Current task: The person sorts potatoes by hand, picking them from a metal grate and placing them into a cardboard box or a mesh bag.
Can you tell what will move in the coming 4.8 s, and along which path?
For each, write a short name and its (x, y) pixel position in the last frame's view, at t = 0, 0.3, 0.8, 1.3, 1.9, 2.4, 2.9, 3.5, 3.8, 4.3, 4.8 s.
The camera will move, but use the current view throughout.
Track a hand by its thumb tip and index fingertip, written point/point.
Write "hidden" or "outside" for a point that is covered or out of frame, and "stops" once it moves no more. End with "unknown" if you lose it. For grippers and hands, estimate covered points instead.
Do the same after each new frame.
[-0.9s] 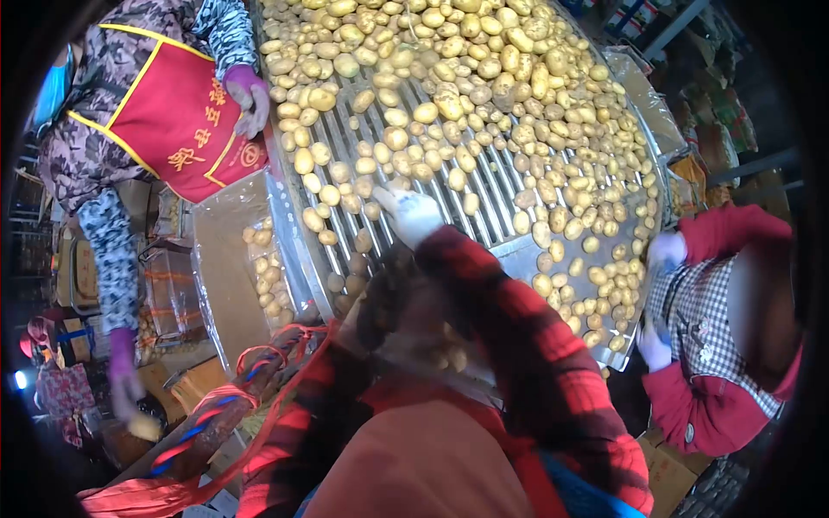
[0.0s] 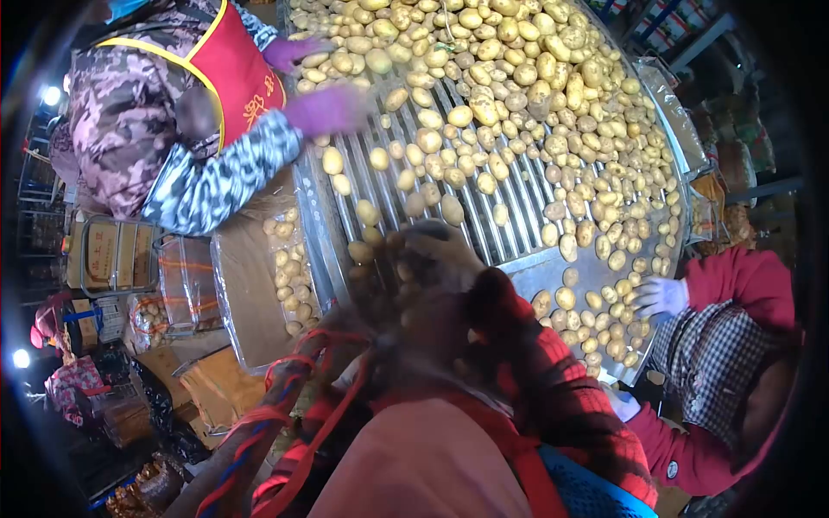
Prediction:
handful of small potatoes: hidden hidden (302, 417) hidden hidden (343, 408) (329, 427) (274, 419) (308, 427) (349, 429) (368, 415)
left hand: (376, 294)/(387, 289) (385, 352)/(396, 347) (291, 403)/(300, 409) (350, 404)/(367, 388) (373, 371)/(389, 360) (341, 390)/(356, 386) (314, 420)/(328, 417) (261, 423)/(265, 428) (294, 413)/(297, 419) (340, 413)/(355, 407) (362, 411)/(370, 392)
right hand: (406, 247)/(401, 241) (421, 259)/(407, 242) (352, 427)/(345, 416) (418, 265)/(416, 257) (374, 306)/(365, 295) (382, 314)/(368, 300) (407, 342)/(405, 328) (293, 437)/(284, 429) (398, 298)/(396, 282) (442, 283)/(435, 263) (417, 205)/(419, 190)

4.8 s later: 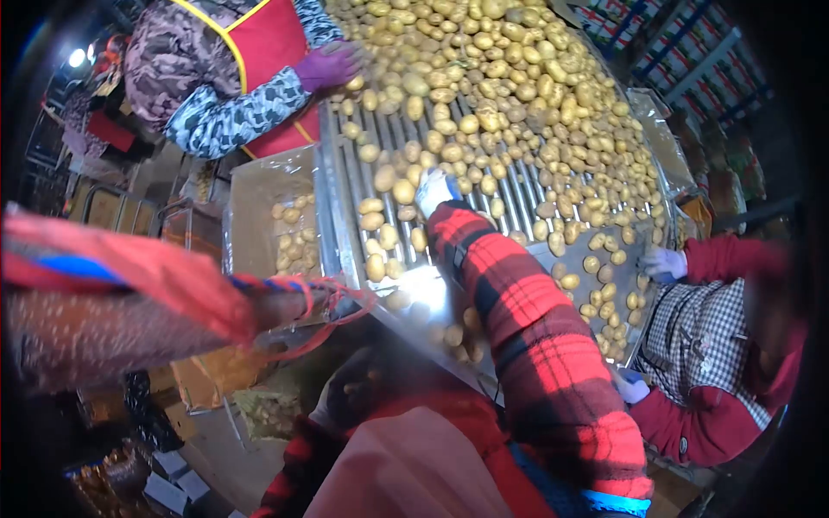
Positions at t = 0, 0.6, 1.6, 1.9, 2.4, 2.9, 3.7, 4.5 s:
handful of small potatoes: (361, 382) (261, 385) (181, 193) hidden hidden hidden hidden hidden
left hand: (356, 375)/(366, 358) (251, 362)/(256, 360) (185, 202)/(188, 193) (208, 220)/(221, 209) (326, 323)/(331, 306) (471, 330)/(474, 310) (439, 329)/(445, 318) (430, 317)/(433, 295)
right hand: (427, 193)/(430, 181) (329, 366)/(322, 374) (390, 361)/(393, 344) (396, 279)/(401, 257) (469, 356)/(471, 330) (541, 388)/(548, 365) (485, 353)/(486, 333) (513, 266)/(510, 253)

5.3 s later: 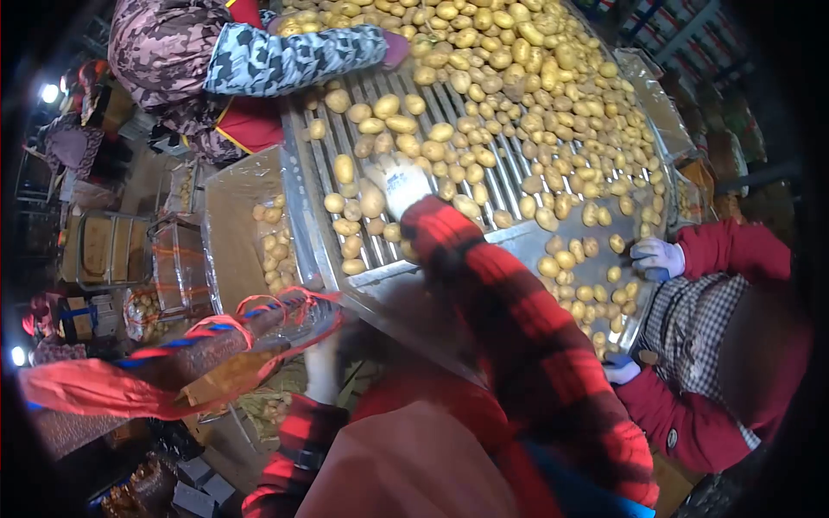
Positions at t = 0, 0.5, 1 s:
large brownish potato: (372, 199) (362, 301) (390, 310)
left hand: (339, 329)/(342, 315) (381, 297)/(382, 275) (374, 316)/(377, 304)
right hand: (383, 185)/(374, 171) (357, 216)/(353, 196) (380, 117)/(370, 94)

